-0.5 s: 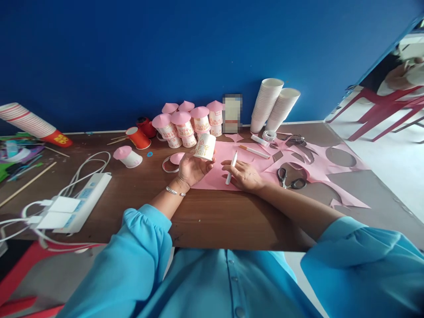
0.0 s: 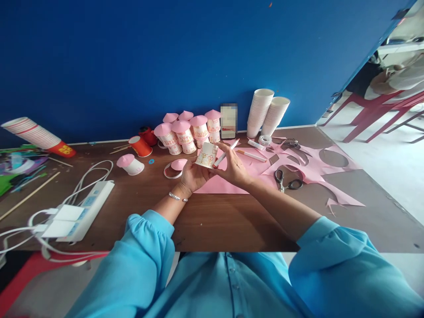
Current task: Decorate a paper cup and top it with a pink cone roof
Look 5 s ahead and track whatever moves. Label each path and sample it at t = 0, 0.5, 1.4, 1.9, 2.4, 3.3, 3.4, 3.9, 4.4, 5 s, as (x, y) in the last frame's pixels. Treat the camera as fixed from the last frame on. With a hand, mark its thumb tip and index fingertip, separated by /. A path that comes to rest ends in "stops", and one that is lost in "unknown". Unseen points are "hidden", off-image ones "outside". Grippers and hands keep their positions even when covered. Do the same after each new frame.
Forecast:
white marker with red end: (227, 153) (230, 155) (232, 154) (232, 155) (231, 157) (231, 157) (232, 156) (232, 153) (233, 157) (235, 159)
left hand: (200, 154)/(211, 153) (206, 158)/(215, 156) (212, 167)/(217, 155) stops
right hand: (214, 168)/(217, 143) (214, 169)/(220, 146) (218, 170)/(222, 145) (218, 170)/(221, 146) (219, 172)/(220, 147) (219, 172)/(219, 148) (219, 172)/(220, 148) (216, 170)/(221, 143) (224, 165)/(220, 153) (223, 168)/(223, 157)

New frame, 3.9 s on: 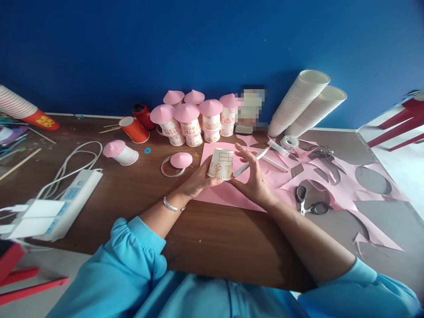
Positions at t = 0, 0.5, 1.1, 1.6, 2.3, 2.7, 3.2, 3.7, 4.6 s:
white marker with red end: (250, 163) (251, 168) (252, 170) (250, 169) (259, 157) (252, 166) (253, 168) (256, 167) (252, 172)
left hand: (224, 179)/(226, 157) (224, 176)/(226, 159) (222, 176)/(224, 158) (223, 177)/(226, 158) (223, 176)/(226, 157) (224, 180)/(226, 161) (229, 186)/(230, 159) (226, 185)/(235, 165) (227, 179)/(228, 163)
right hand: (225, 178)/(239, 148) (237, 174)/(235, 160) (235, 177)/(237, 165) (234, 178)/(235, 166) (239, 167)/(241, 149) (227, 183)/(237, 155) (232, 179)/(237, 158) (234, 182)/(244, 156) (233, 181)/(237, 170)

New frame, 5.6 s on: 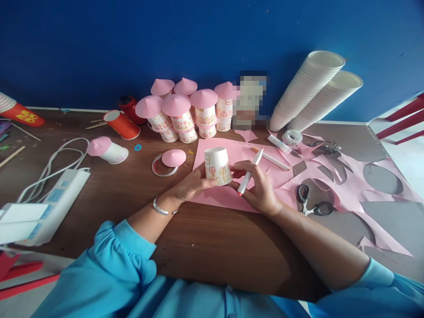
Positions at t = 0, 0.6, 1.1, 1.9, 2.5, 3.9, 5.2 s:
white marker with red end: (250, 171) (249, 171) (249, 173) (264, 177) (255, 201) (250, 203) (253, 200)
left hand: (219, 181)/(229, 164) (218, 180)/(223, 160) (215, 176)/(224, 163) (214, 177)/(220, 159) (218, 182)/(222, 169) (216, 186)/(226, 172) (219, 185)/(225, 176)
right hand: (226, 185)/(233, 170) (226, 185)/(232, 170) (227, 185)/(231, 171) (252, 175)/(248, 175) (235, 191)/(234, 189) (231, 201)/(226, 193) (233, 189)/(230, 187)

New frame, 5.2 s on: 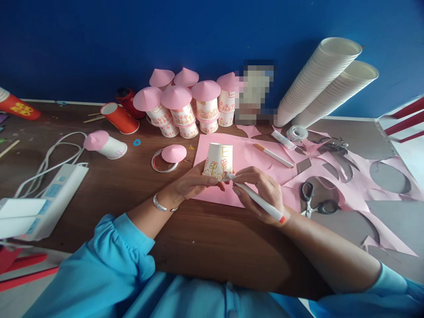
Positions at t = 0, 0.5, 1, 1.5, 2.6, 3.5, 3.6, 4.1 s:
white marker with red end: (257, 199) (259, 204) (257, 201) (263, 199) (261, 186) (248, 202) (248, 202) (252, 201)
left hand: (221, 182)/(227, 173) (220, 182)/(228, 173) (222, 184)/(229, 171) (222, 186)/(229, 174) (223, 177)/(223, 157) (230, 181)/(224, 158) stops
right hand: (236, 187)/(232, 185) (237, 191)/(233, 189) (235, 189)/(231, 187) (243, 196)/(237, 182) (245, 188)/(237, 165) (230, 189)/(226, 186) (230, 189)/(226, 186) (234, 187)/(230, 185)

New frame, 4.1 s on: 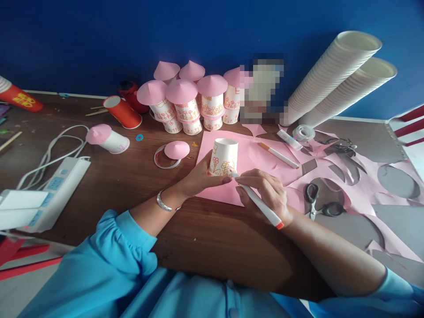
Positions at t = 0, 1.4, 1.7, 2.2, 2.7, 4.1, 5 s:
white paper cup with drawn flowers: (224, 157) (226, 160) (224, 158) (230, 166) (224, 159) stops
white marker with red end: (258, 201) (256, 210) (260, 177) (259, 165) (257, 168) (255, 197) (254, 201)
left hand: (235, 179)/(229, 155) (237, 184)/(229, 158) (233, 180)/(229, 155) (224, 185)/(237, 165) (234, 182)/(229, 158) (234, 176)/(227, 156) (235, 178)/(226, 157)
right hand: (238, 185)/(235, 184) (236, 197)/(228, 191) (236, 182)/(245, 161) (232, 186)/(247, 150) (234, 183)/(247, 150) (239, 186)/(237, 184) (239, 189)/(234, 187)

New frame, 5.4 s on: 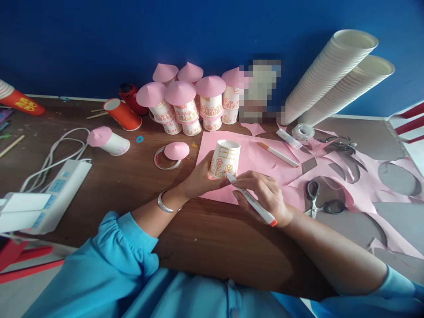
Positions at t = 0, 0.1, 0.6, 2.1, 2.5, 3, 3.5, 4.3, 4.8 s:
white marker with red end: (252, 200) (254, 203) (260, 164) (251, 201) (254, 198) (252, 205) (251, 203) (266, 180) (257, 167)
left hand: (236, 181)/(227, 158) (236, 182)/(227, 158) (224, 178)/(232, 157) (235, 180)/(227, 155) (235, 179)/(226, 157) (235, 181)/(225, 158) (237, 182)/(227, 158) (234, 181)/(229, 158) (229, 186)/(235, 158)
right hand: (236, 191)/(231, 187) (237, 194)/(231, 190) (231, 185)/(248, 149) (236, 190)/(233, 191) (240, 186)/(237, 188) (236, 193)/(233, 195) (236, 191)/(232, 192) (249, 178)/(246, 165) (230, 185)/(241, 155)

